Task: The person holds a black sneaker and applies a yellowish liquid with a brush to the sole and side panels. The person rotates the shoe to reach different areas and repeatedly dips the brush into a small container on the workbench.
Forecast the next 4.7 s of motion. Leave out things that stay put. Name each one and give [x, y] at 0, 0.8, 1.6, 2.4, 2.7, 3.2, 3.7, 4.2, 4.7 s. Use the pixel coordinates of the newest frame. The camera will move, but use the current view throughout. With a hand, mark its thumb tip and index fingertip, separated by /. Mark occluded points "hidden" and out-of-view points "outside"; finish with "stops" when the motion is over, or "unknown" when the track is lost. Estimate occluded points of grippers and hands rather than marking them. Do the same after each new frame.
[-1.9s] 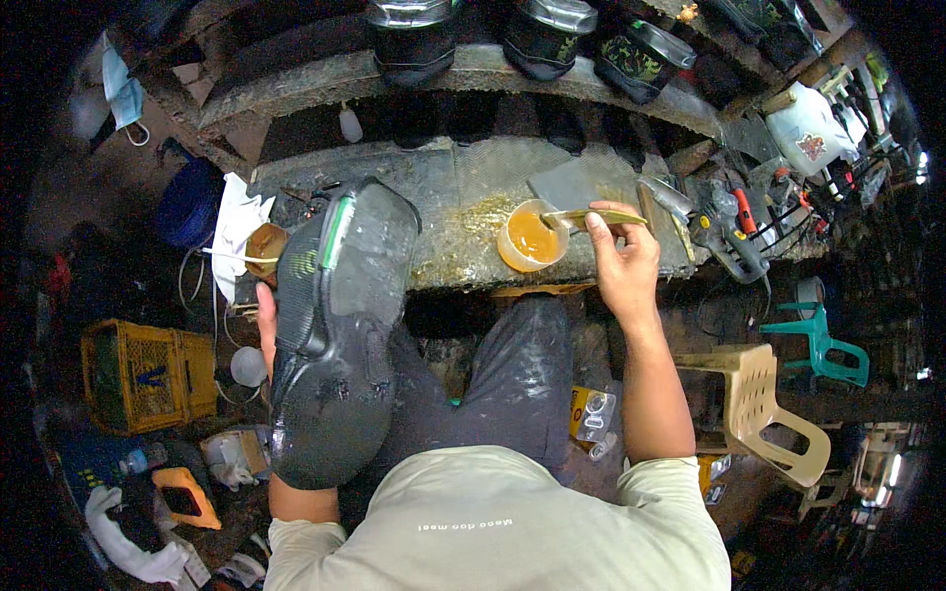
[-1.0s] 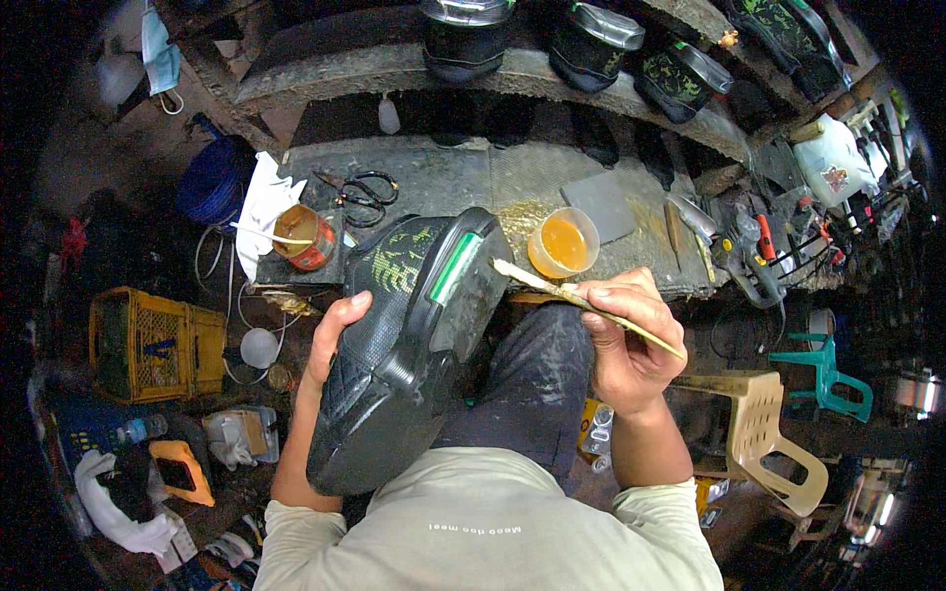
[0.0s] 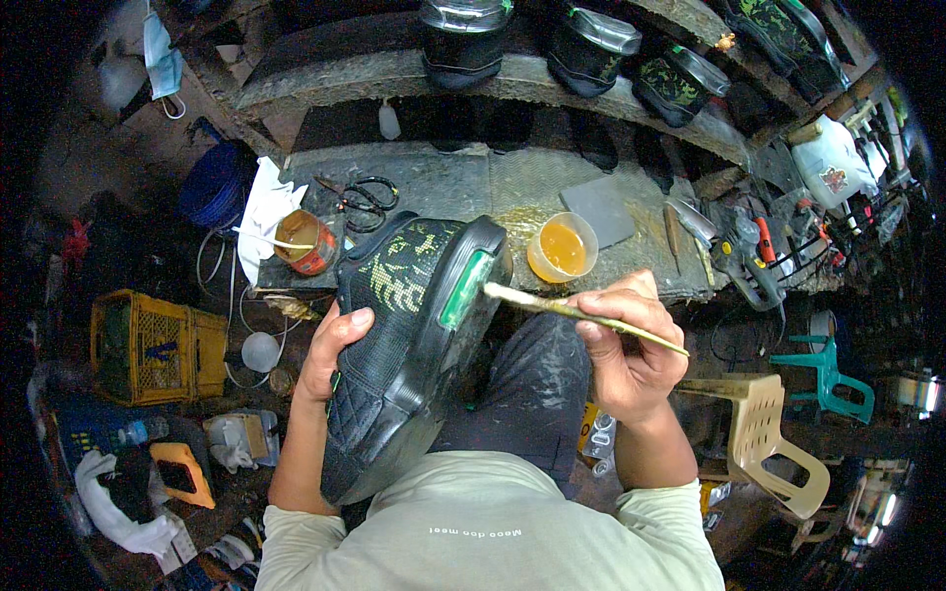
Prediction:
flat brush with yellowish handle: [585, 315] [584, 329] [563, 368] [566, 326] [558, 326] [550, 350] [548, 359] [579, 290] [545, 340]
left hand: [359, 317]/[388, 289] [361, 319]/[388, 283] [360, 319]/[388, 288] [374, 301]/[427, 306] [381, 293]/[445, 298] [383, 294]/[441, 302] [385, 298]/[439, 310] [382, 296]/[443, 304] [390, 297]/[440, 301]
right hand: [568, 321]/[580, 301] [568, 331]/[580, 310] [549, 367]/[552, 355] [551, 337]/[565, 311] [540, 334]/[552, 313] [538, 349]/[543, 339] [540, 360]/[538, 355] [569, 304]/[572, 287] [545, 326]/[542, 319]

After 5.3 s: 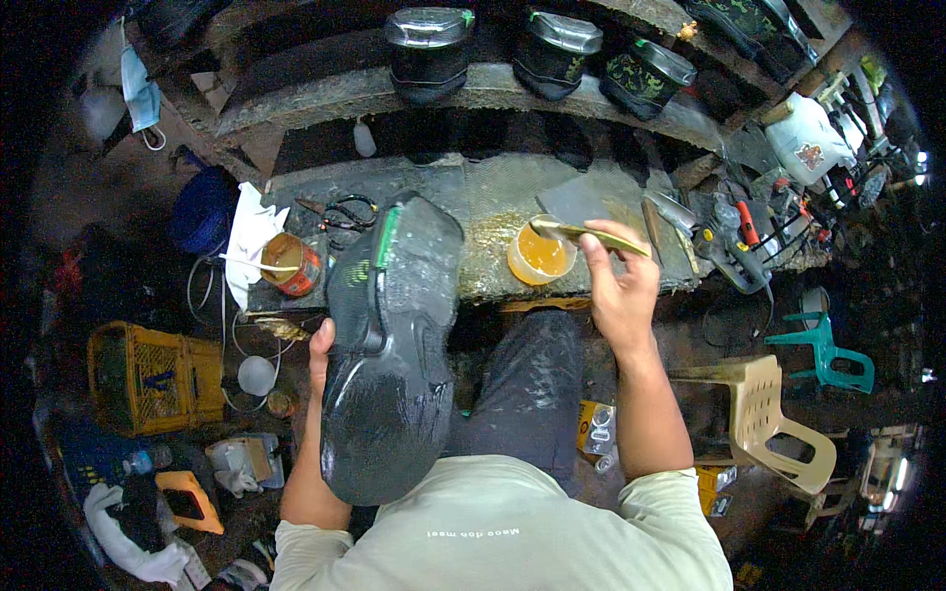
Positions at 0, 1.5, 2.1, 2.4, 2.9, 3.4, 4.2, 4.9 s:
black sneaker with green pattern: [390, 344] [415, 344] [416, 347] [417, 347] [417, 346] [416, 346] [417, 338] [411, 314]
flat brush with yellowish handle: [591, 235] [538, 293] [546, 283] [548, 284] [544, 301] [543, 318] [544, 338] [558, 342]
left hand: [327, 310]/[392, 294] [373, 301]/[425, 307] [374, 306]/[429, 304] [377, 309]/[426, 310] [374, 308]/[421, 312] [372, 309]/[419, 311] [371, 305]/[415, 305] [361, 310]/[404, 289]
right hand: [583, 245]/[587, 230] [554, 292]/[548, 264] [547, 292]/[547, 267] [545, 290]/[546, 266] [538, 310]/[538, 287] [533, 328]/[534, 303] [529, 349]/[531, 322] [550, 351]/[553, 323]

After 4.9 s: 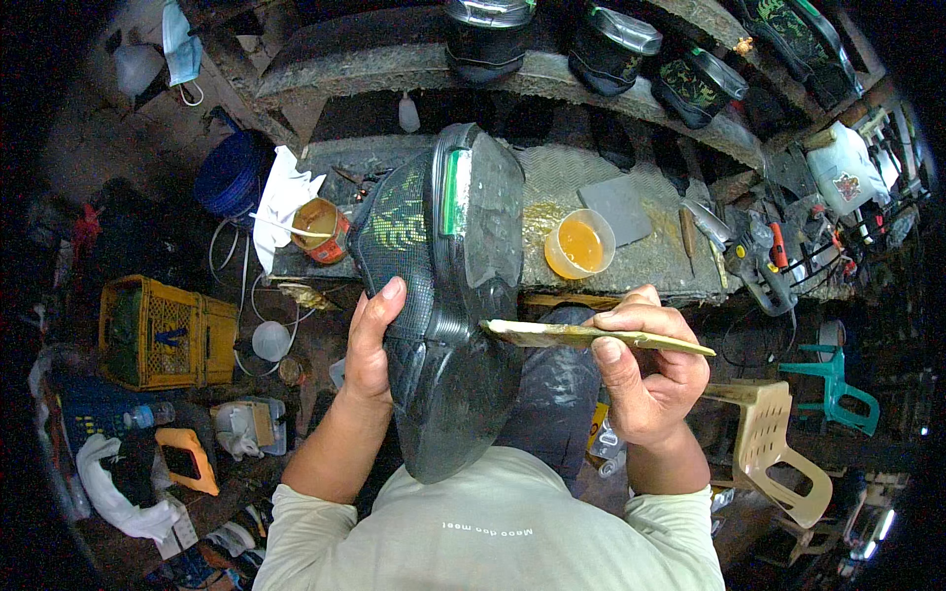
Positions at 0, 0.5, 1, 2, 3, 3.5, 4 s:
black sneaker with green pattern: [446, 293] [438, 282] [422, 271] [416, 279] [386, 272] [385, 276] hidden
flat brush with yellowish handle: [599, 337] [594, 347] [599, 360] [606, 352] [567, 363] [590, 385] [600, 350]
left hand: [396, 283]/[441, 267] [390, 289]/[429, 256] [375, 300]/[410, 245] [337, 300]/[416, 255] [322, 339]/[390, 261] [317, 334]/[397, 256] unknown
right hand: [589, 345]/[597, 317] [581, 355]/[592, 329] [592, 367]/[602, 338] [610, 367]/[621, 339] [558, 371]/[574, 348] [577, 393]/[594, 372] [589, 360]/[604, 337]

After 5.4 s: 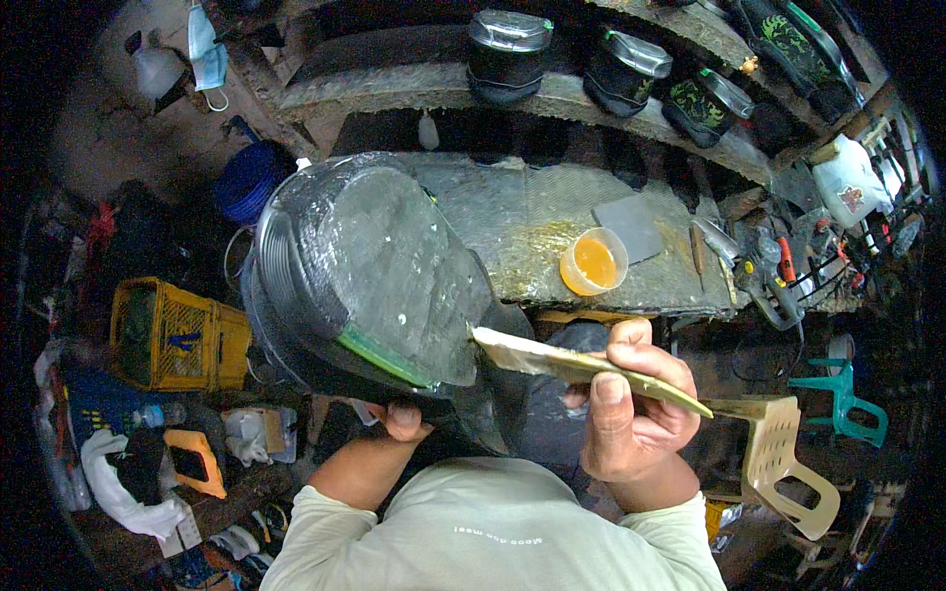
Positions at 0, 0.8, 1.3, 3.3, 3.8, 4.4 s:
black sneaker with green pattern: [384, 295] [456, 334] [461, 339] [416, 257] [431, 249] [427, 245]
flat brush with yellowish handle: [591, 369] [594, 276] [607, 273] [661, 293] [592, 374] [583, 381]
left hand: [382, 396]/[419, 317] [410, 276]/[489, 285] [430, 284]/[496, 295] [437, 287]/[374, 237] [457, 307]/[374, 248] [450, 310]/[408, 268]
right hand: [578, 389]/[605, 353] [584, 285]/[573, 271] [601, 280]/[596, 266] [657, 293]/[655, 282] [577, 378]/[585, 370] [578, 398]/[570, 374]

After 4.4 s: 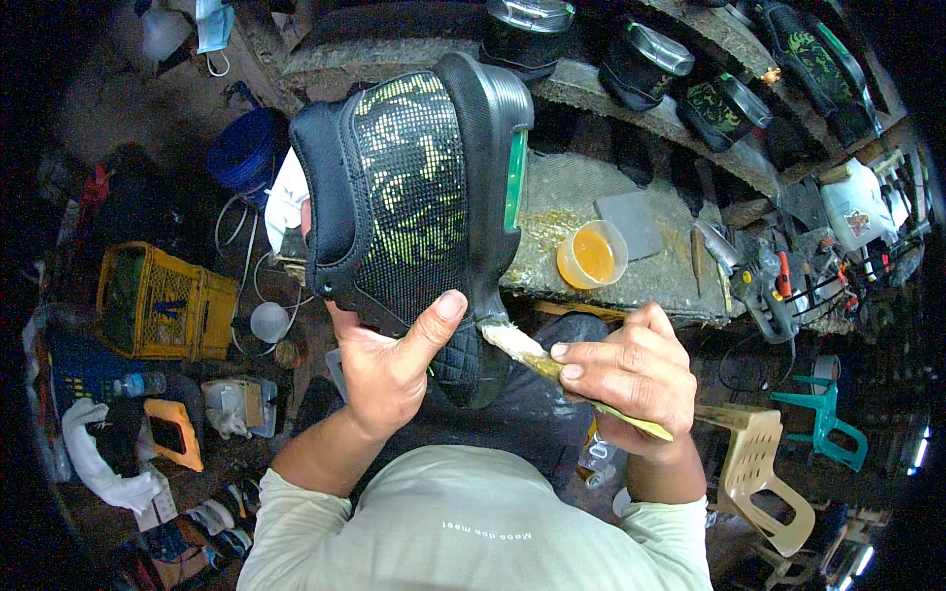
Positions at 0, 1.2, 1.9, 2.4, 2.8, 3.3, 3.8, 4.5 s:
black sneaker with green pattern: [421, 222] [413, 225] [404, 228] [447, 255] [449, 259] [449, 260] [452, 265] [500, 292]
flat brush with yellowish handle: [576, 380] [592, 392] [613, 371] [605, 383] [586, 383] [575, 396] [571, 418] [592, 426]
left hand: [440, 293]/[399, 244] [444, 317]/[390, 258] [440, 323]/[385, 254] [467, 291]/[399, 209] [469, 294]/[381, 205] [465, 288]/[379, 202] [469, 282]/[387, 198] [515, 295]/[453, 207]
right hand: [570, 397]/[564, 371] [583, 405]/[580, 378] [602, 375]/[604, 363] [584, 382]/[592, 375] [561, 385]/[573, 371] [564, 404]/[563, 385] [571, 429]/[552, 403] [597, 442]/[571, 423]

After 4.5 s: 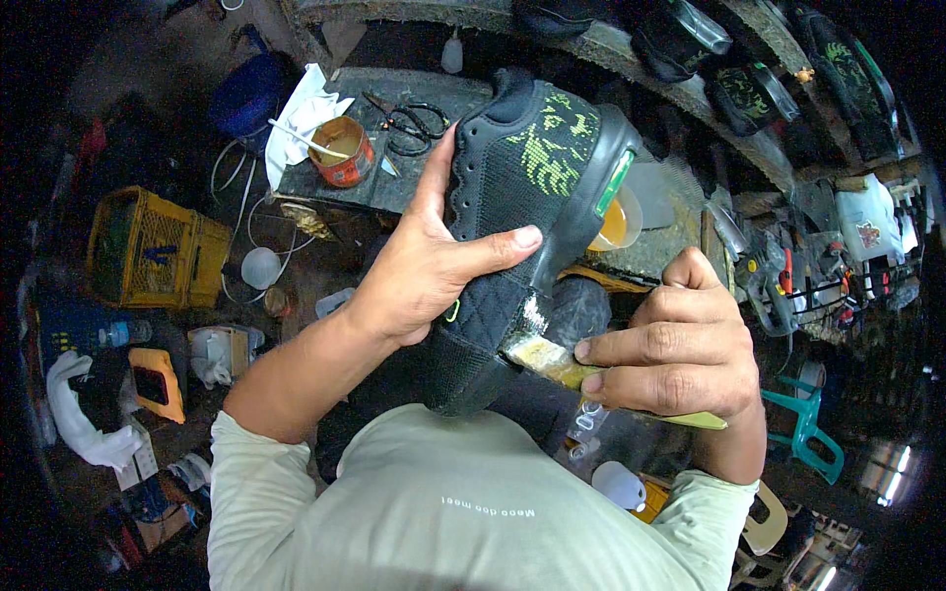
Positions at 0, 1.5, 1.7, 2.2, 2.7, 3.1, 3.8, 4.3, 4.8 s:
black sneaker with green pattern: [517, 236] [528, 245] [528, 242] [538, 250] [534, 248] [512, 235] [511, 215] [504, 216] [438, 197]
flat brush with yellowish handle: [612, 386] [646, 395] [638, 390] [632, 408] [634, 384] [644, 371] [622, 382] [645, 342] [717, 261]
left hand: [537, 239]/[472, 145] [549, 238]/[493, 151] [548, 239]/[489, 150] [559, 256]/[506, 143] [552, 253]/[497, 142] [520, 228]/[480, 155] [526, 237]/[461, 114] [515, 240]/[447, 118] [407, 181]/[433, 166]
right hand: [614, 404]/[592, 381] [635, 414]/[642, 399] [630, 408]/[635, 390] [620, 424]/[627, 410] [626, 397]/[621, 380] [624, 385]/[637, 363] [616, 405]/[599, 360] [616, 350]/[635, 328] [707, 272]/[711, 256]

